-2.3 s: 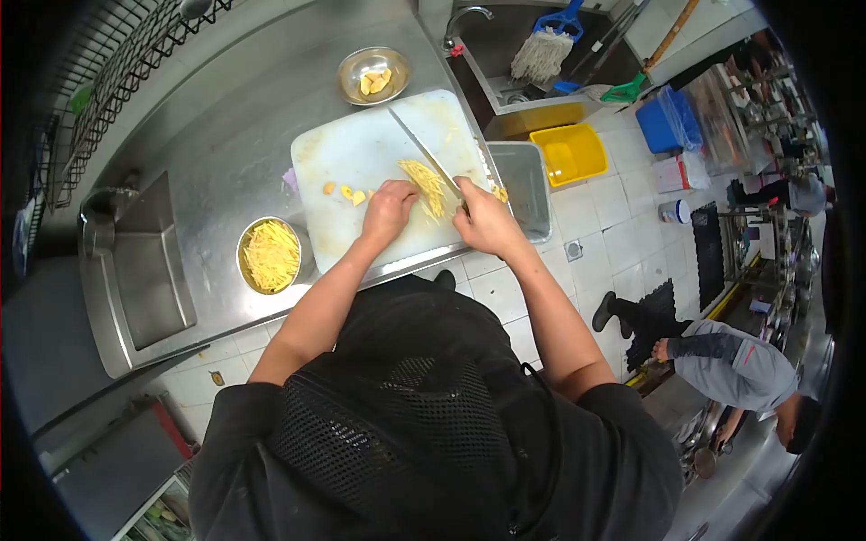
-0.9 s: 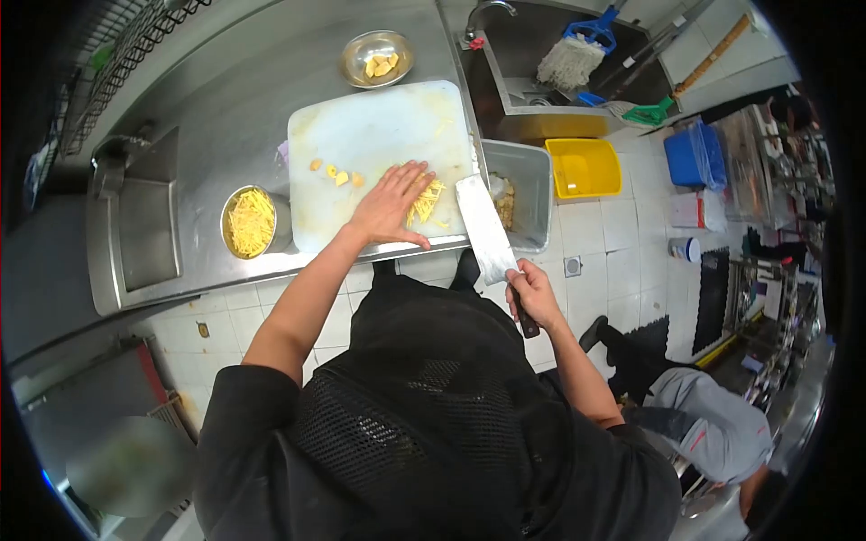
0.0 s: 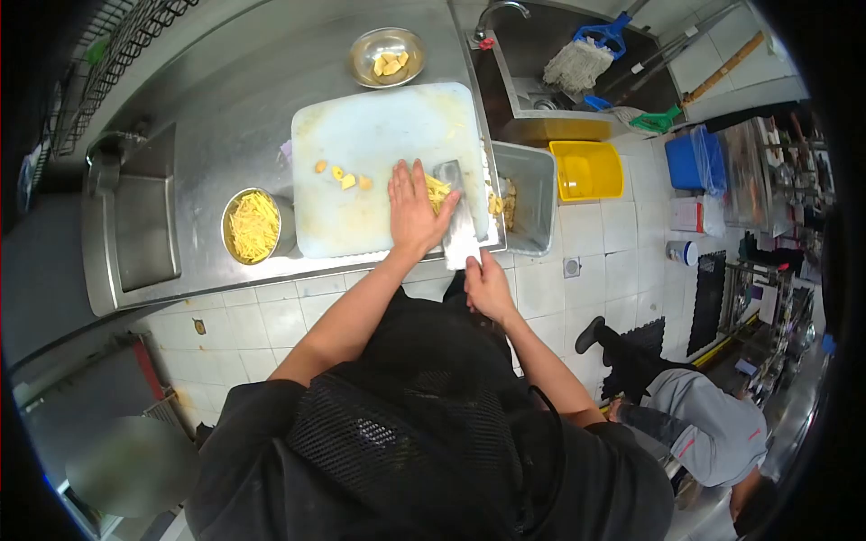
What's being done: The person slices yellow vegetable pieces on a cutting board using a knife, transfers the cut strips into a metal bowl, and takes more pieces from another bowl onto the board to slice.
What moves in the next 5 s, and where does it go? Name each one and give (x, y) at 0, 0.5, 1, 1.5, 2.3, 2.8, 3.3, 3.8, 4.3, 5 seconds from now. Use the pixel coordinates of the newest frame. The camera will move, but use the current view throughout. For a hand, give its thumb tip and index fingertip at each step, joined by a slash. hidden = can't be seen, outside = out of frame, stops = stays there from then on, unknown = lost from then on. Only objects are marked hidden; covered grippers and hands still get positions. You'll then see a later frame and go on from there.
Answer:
steel cleaver with dark handle: (459, 225) (345, 232) (399, 203) (438, 174) (452, 193) (447, 189) (423, 166) (427, 182) (421, 176) (414, 169)
left hand: (454, 192)/(415, 158) (294, 177)/(279, 163) (242, 217)/(239, 212) (251, 227)/(244, 223) (380, 60)/(382, 52) (402, 176)/(404, 170) stops
right hand: (464, 257)/(464, 264) (359, 240)/(371, 238) (425, 228)/(439, 235) (466, 215)/(476, 217) (474, 230)/(480, 227) (472, 227)/(475, 219) (453, 209)/(457, 200) (457, 227)/(462, 214) (451, 220)/(456, 206) (449, 208)/(448, 196)

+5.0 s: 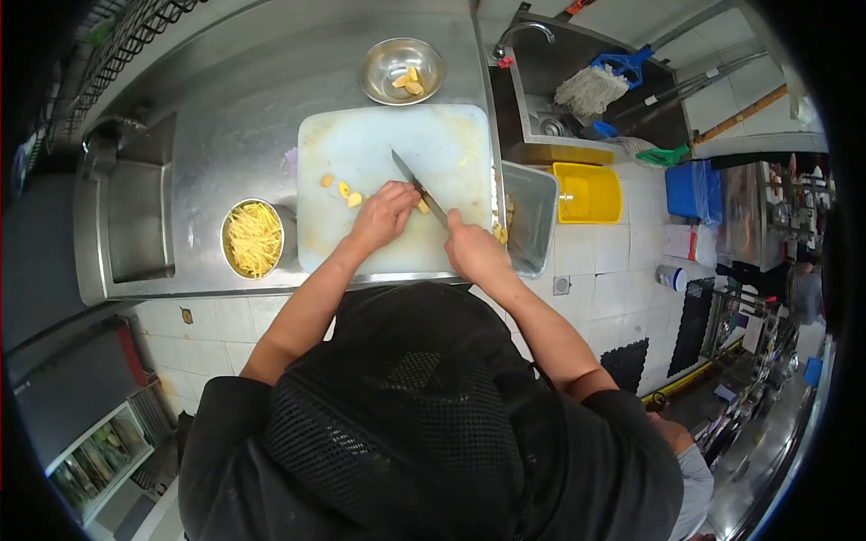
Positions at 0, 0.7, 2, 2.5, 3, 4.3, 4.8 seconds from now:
steel cleaver with dark handle: (425, 195) (430, 204) (424, 197) (421, 199) (434, 215) (421, 184) (436, 208)
left hand: (409, 200)/(415, 194) (408, 200)/(415, 193) (404, 200)/(413, 194) (405, 202)/(412, 194) (402, 202)/(411, 195) (403, 202)/(410, 195) (417, 221)/(417, 206)
right hand: (456, 238)/(456, 225) (460, 245)/(460, 233) (454, 234)/(456, 219) (448, 237)/(452, 225) (468, 259)/(468, 246) (442, 218)/(451, 208) (469, 248)/(474, 230)

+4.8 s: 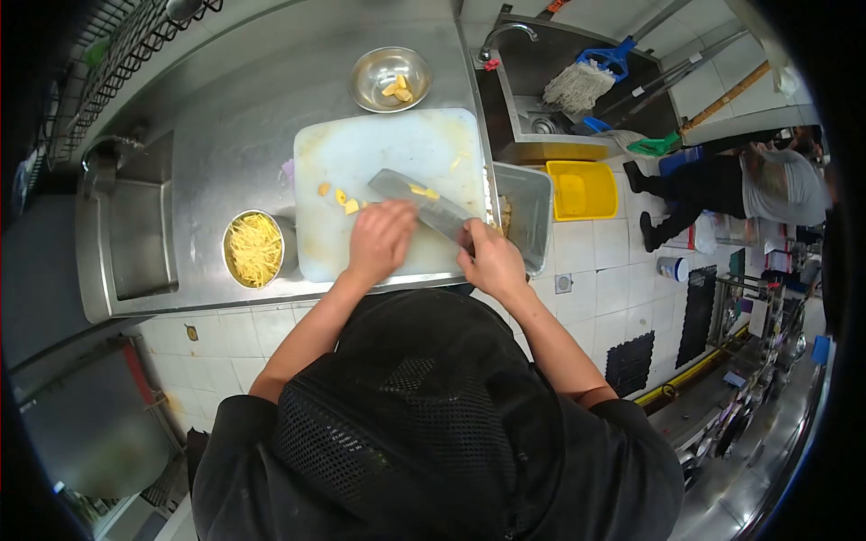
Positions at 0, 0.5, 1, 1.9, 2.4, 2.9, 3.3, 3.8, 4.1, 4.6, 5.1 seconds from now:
steel cleaver with dark handle: (430, 210) (434, 237) (486, 242) (447, 213) (434, 203) (419, 189) (420, 186) (417, 186) (416, 186) (424, 202) (419, 187)
yellow vegetable piece: (424, 193) (419, 201) (426, 205) (425, 210) stops
left hand: (412, 223)/(411, 208) (423, 238)/(422, 213) (423, 211)/(425, 193) (416, 218)/(421, 209) (413, 214)/(421, 207) stops
right hand: (465, 247)/(469, 229) (463, 267)/(470, 247) (500, 280)/(507, 273) (466, 248)/(471, 241) (465, 245)/(466, 240) (447, 227)/(449, 222) (449, 228)/(448, 224) (445, 229)/(446, 222) (442, 227)/(442, 220) (447, 237)/(446, 230) (444, 228)/(443, 218)

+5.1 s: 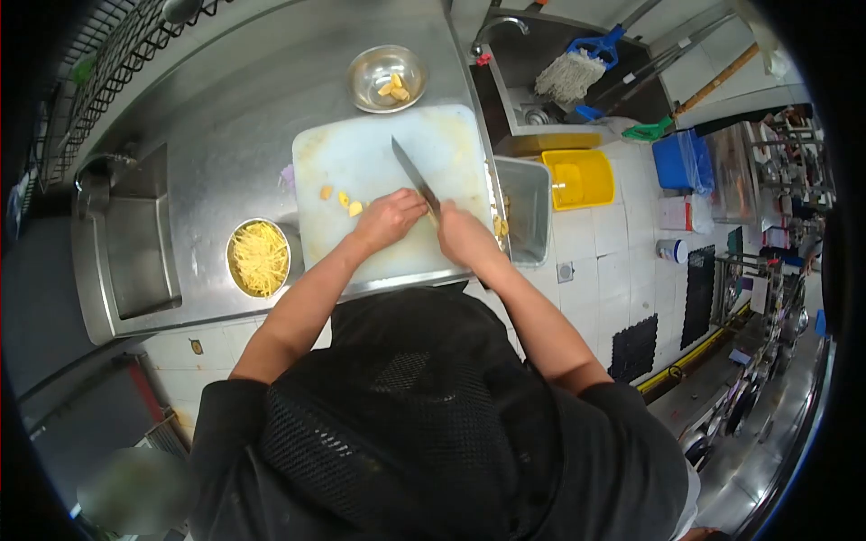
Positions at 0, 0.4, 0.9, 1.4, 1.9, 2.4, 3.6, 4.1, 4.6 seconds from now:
steel cleaver with dark handle: (422, 185) (421, 191) (423, 188) (420, 186) (418, 185) (411, 177) (409, 173) (415, 184) (412, 187)
yellow vegetable piece: (432, 214) (430, 215) (425, 211) (420, 207) stops
left hand: (415, 212)/(422, 207) (415, 211)/(422, 206) (415, 212)/(421, 207) (408, 203)/(412, 197) (409, 206)/(414, 202) (408, 207)/(416, 202) (406, 207)/(413, 201) (396, 200)/(403, 194) (400, 211)/(406, 207)
right hand: (450, 224)/(448, 215) (450, 232)/(449, 224) (448, 225)/(447, 216) (449, 222)/(449, 215) (446, 226)/(445, 220) (439, 214)/(438, 207) (433, 214)/(433, 206) (438, 222)/(440, 213) (433, 225)/(434, 216)

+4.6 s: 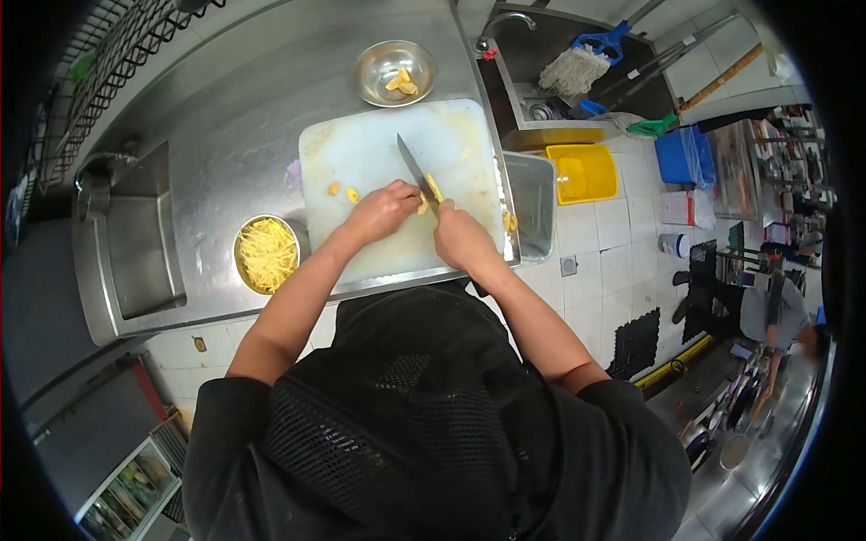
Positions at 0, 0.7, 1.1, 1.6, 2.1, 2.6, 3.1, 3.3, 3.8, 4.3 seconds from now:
steel cleaver with dark handle: (422, 183) (417, 175) (415, 173) (415, 173) (415, 178) (416, 177) (412, 167) (412, 170) (411, 170) (448, 166)
right hand: (444, 221)/(445, 211) (440, 216)/(441, 207) (439, 210)/(439, 203) (438, 213)/(438, 206) (438, 220)/(438, 212) (436, 212)/(438, 204) (431, 206)/(435, 201) (430, 208)/(432, 199) (425, 205)/(429, 198) (480, 222)/(481, 202)

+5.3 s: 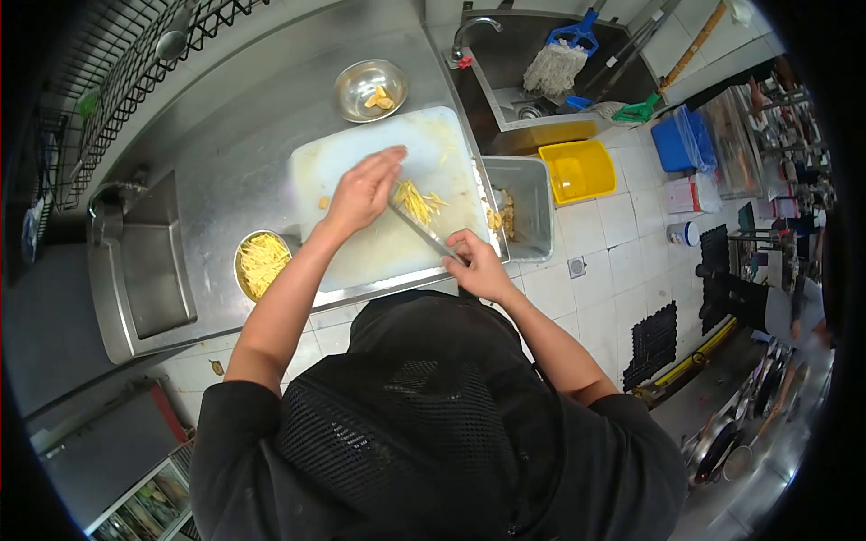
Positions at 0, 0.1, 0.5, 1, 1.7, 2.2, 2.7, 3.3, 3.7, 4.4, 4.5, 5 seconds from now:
steel cleaver with dark handle: (426, 235) (432, 200) (464, 181) (473, 224) (323, 272) (422, 216) (447, 212) (447, 220) (441, 210) (417, 205) stops
yellow vegetable chunk: hidden hidden hidden hidden hidden hidden hidden (397, 159) (409, 207) stops
left hand: (401, 175)/(407, 155) (395, 178)/(398, 156) (426, 237)/(412, 193) (439, 204)/(403, 178) (237, 242)/(234, 235) (254, 267)/(251, 265) (302, 146)/(305, 137) (388, 159)/(399, 150) (400, 211)/(402, 201) (401, 202)/(404, 197) stops
right hand: (447, 256)/(451, 248) (450, 240)/(447, 234) (476, 217)/(471, 215) (496, 255)/(490, 258) (360, 274)/(363, 278) (459, 236)/(465, 241) (479, 235)/(481, 230) (471, 248)/(479, 248) (470, 247)/(473, 239) (454, 244)/(455, 233) stops

